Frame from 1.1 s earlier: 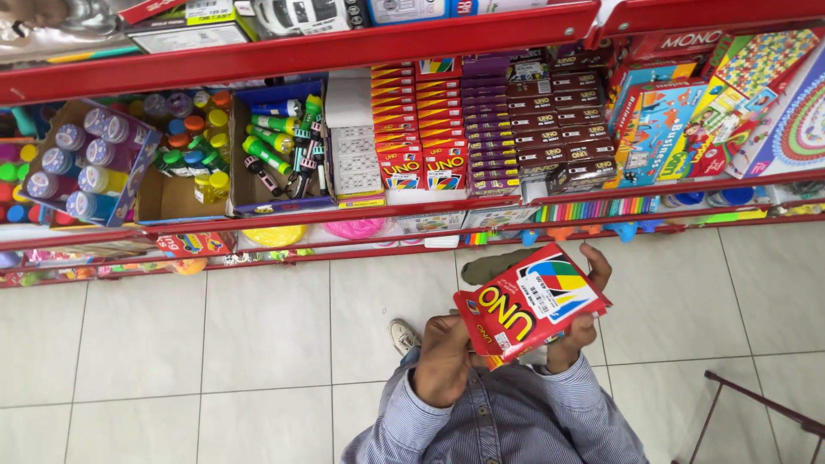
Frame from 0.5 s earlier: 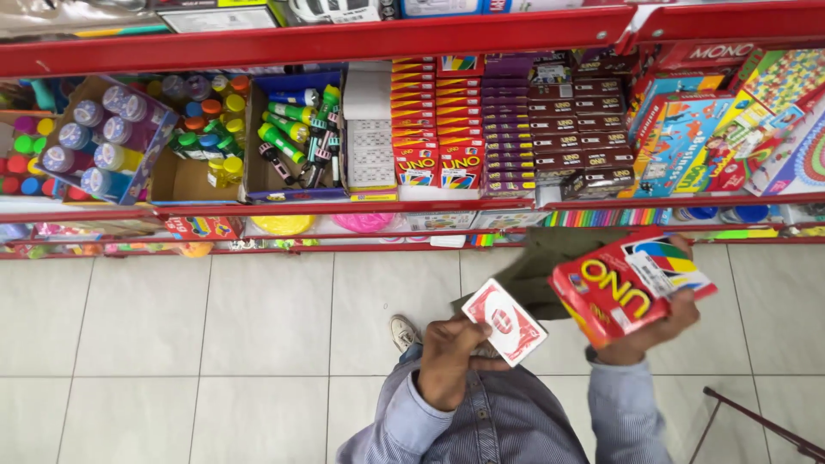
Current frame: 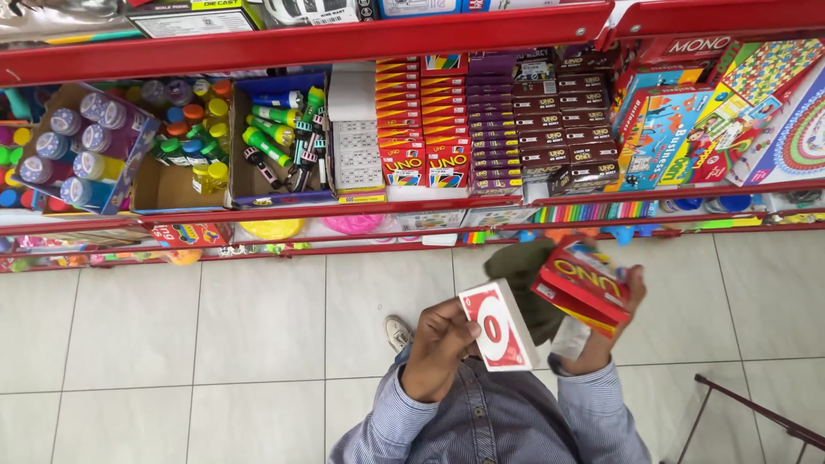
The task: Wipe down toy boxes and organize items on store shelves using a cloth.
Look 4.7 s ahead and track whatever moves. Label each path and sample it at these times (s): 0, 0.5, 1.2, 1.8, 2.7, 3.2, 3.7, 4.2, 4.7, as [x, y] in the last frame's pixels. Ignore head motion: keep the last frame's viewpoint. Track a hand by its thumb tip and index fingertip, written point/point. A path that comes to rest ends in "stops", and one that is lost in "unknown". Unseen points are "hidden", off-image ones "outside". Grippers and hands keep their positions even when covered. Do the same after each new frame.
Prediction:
red UNO card box: [584, 286] [574, 284] [564, 282] [566, 289] [549, 308] [544, 310] [553, 305] [527, 308] [519, 299]
deck of UNO cards: [498, 326] [490, 313] [453, 319] [492, 358] [473, 330] [469, 329] hidden hidden hidden
dark green cloth: [522, 284] [526, 292] [511, 307] [498, 266] [504, 257] [500, 258] [499, 263] [479, 266] [482, 351]
left hand: [476, 325]/[489, 319] [466, 312]/[482, 289] [452, 305]/[489, 296] [487, 339]/[486, 302] [470, 303]/[462, 283] [454, 293]/[459, 286] [488, 318]/[481, 268] [443, 304]/[468, 279] [491, 326]/[489, 297]
right hand: [644, 287]/[633, 267] [627, 267]/[571, 246] [618, 264]/[563, 246] [622, 282]/[585, 242] [596, 327]/[596, 269] [581, 331]/[597, 274] [608, 316]/[597, 259] [548, 316]/[568, 262] [559, 279]/[530, 269]

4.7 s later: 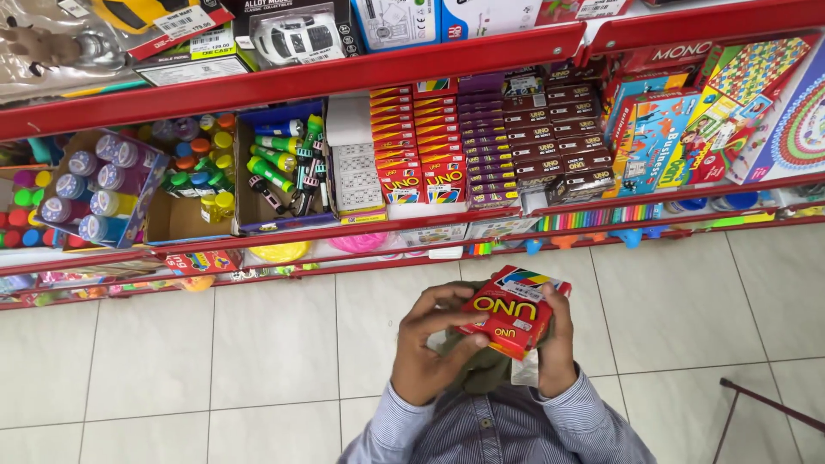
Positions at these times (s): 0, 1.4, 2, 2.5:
red UNO card box: [513, 309] [508, 316] [484, 315] [473, 314]
dark green cloth: [482, 363] [485, 365] [499, 276] [521, 280]
left hand: [484, 338]/[480, 309] [463, 330]/[467, 313] [486, 340]/[478, 311] [481, 311]/[478, 289]
right hand: [553, 289]/[526, 280] [508, 313]/[512, 287] [474, 328]/[511, 276] [467, 329]/[498, 279]

